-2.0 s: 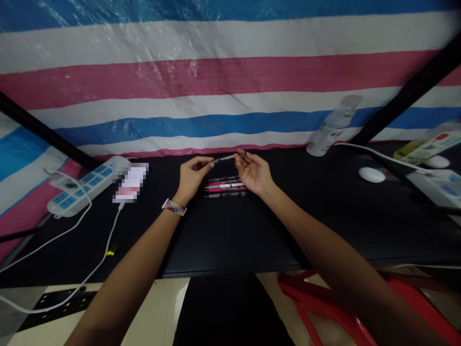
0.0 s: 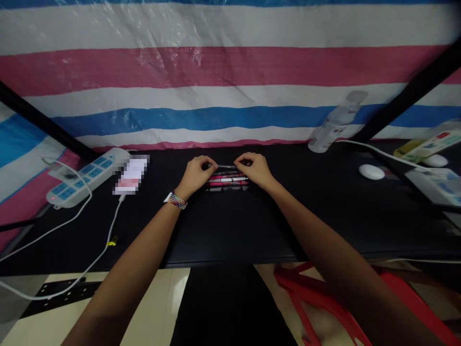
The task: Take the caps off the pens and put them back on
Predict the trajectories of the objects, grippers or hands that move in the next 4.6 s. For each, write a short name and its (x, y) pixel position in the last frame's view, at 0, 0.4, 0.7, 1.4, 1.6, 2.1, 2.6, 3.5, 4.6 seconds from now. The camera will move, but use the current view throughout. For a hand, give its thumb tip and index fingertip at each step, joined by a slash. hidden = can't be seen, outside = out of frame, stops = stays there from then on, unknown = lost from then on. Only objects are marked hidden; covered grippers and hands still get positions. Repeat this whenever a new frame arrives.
black gel pen: (227, 188) (227, 188) (227, 188) (227, 188) (227, 188) (227, 188) (226, 189) (224, 199) (226, 168)
left hand: (217, 166)/(217, 167) (215, 169)/(217, 171) (213, 169)/(217, 170) (217, 160)/(221, 164) (218, 161)/(223, 165) (218, 161)/(222, 164) (206, 149)/(216, 159) (208, 148)/(197, 170) (224, 163)/(220, 167)
right hand: (237, 163)/(234, 165) (236, 167)/(231, 168) (235, 168)/(231, 169) (233, 161)/(228, 164) (234, 162)/(228, 164) (233, 164)/(227, 166) (216, 183)/(217, 190) (215, 201)/(218, 202) (225, 169)/(221, 170)

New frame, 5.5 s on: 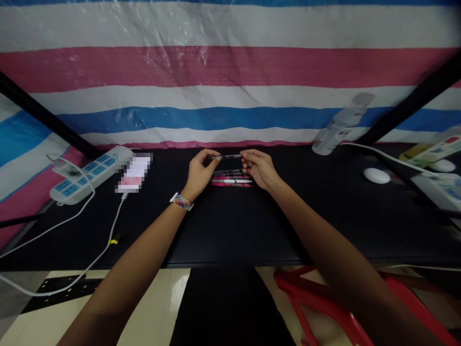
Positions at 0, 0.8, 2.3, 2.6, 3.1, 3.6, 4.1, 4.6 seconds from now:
black gel pen: (230, 157) (231, 158) (228, 156) (229, 155) (229, 156) (239, 150) stops
left hand: (219, 158)/(220, 155) (218, 157)/(216, 160) (212, 150)/(213, 163) (215, 151)/(214, 160) (210, 148)/(208, 167) (208, 154)/(207, 149) (207, 149)/(207, 152) (208, 149)/(207, 155)
right hand: (240, 153)/(242, 154) (240, 153)/(242, 154) (243, 151)/(246, 152) (243, 151)/(245, 152) (247, 151)/(248, 150) (253, 149)/(254, 148) (256, 147)/(258, 148) (257, 148)/(258, 149)

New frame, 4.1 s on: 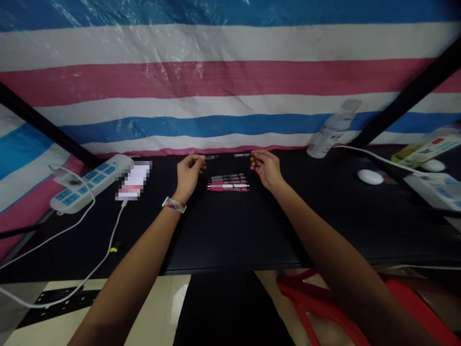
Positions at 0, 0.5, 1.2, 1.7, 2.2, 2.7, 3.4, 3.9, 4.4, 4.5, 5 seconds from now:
black gel pen: (237, 156) (238, 156) (228, 162) (227, 162) (228, 163) (229, 162) (227, 159) (230, 158) stops
left hand: (205, 155)/(204, 159) (205, 155)/(205, 161) (215, 162)/(213, 167) (215, 166)/(212, 155) (212, 160)/(214, 159) (215, 164)/(216, 163) (214, 162)/(213, 158) (219, 162)/(216, 159) stops
right hand: (252, 153)/(254, 153) (253, 153)/(254, 154) (241, 159)/(243, 160) (242, 159)/(243, 159) (241, 159)/(243, 159) (241, 158)/(243, 159) (247, 152)/(238, 153) (248, 155)/(243, 150) stops

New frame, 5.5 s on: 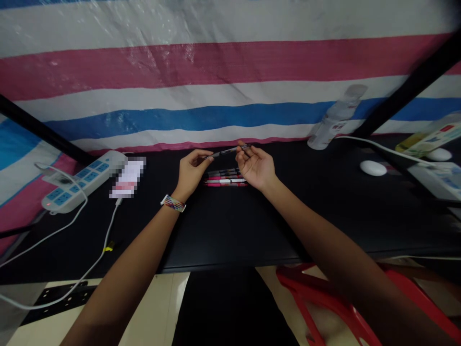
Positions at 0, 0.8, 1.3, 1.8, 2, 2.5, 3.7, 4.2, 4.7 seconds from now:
black gel pen: (227, 151) (224, 155) (224, 167) (224, 168) (224, 168) (222, 169) (220, 178) stops
left hand: (215, 157)/(213, 154) (212, 159)/(212, 154) (214, 168)/(217, 167) (212, 168)/(219, 168) (212, 168)/(219, 168) (212, 168)/(219, 168) (210, 155)/(212, 155) (211, 160)/(213, 161) (210, 166)/(214, 168)
right hand: (248, 144)/(242, 142) (235, 153)/(232, 153) (234, 165)/(229, 167) (235, 166)/(228, 167) (235, 165)/(229, 167) (234, 166)/(229, 168) (237, 159)/(229, 154) (236, 164)/(229, 160) (234, 170)/(226, 167)

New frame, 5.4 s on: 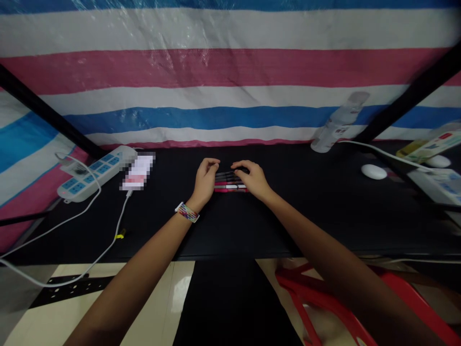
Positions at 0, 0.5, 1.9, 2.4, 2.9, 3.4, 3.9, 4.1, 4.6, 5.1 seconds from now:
pink pen: (231, 190) (231, 190) (232, 192) (232, 190) (229, 187) (231, 166) (233, 158) stops
right hand: (237, 171)/(230, 168) (238, 179)/(232, 185) (232, 188)/(233, 196) (232, 190)/(232, 192) (229, 189)/(232, 191) (234, 172)/(235, 175) (242, 159)/(242, 161) (243, 156)/(242, 156) stops

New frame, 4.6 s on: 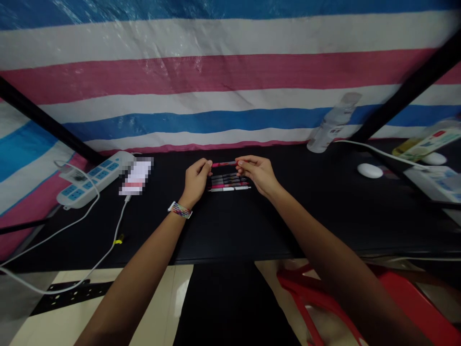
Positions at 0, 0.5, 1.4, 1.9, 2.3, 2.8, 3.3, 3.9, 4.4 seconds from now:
left hand: (213, 159)/(209, 174) (218, 162)/(215, 162) (212, 157)/(211, 165) (213, 164)/(209, 159) (208, 161)/(205, 157) (207, 160)/(205, 156) (210, 162)/(208, 158) (215, 163)/(212, 159) (212, 163)/(215, 157)
right hand: (235, 161)/(236, 160) (237, 159)/(238, 158) (238, 158)/(239, 157) (239, 158)/(239, 157) (245, 156)/(245, 155) (249, 155)/(248, 154) (247, 156)/(245, 155) (241, 160)/(240, 159) (239, 160)/(239, 159)

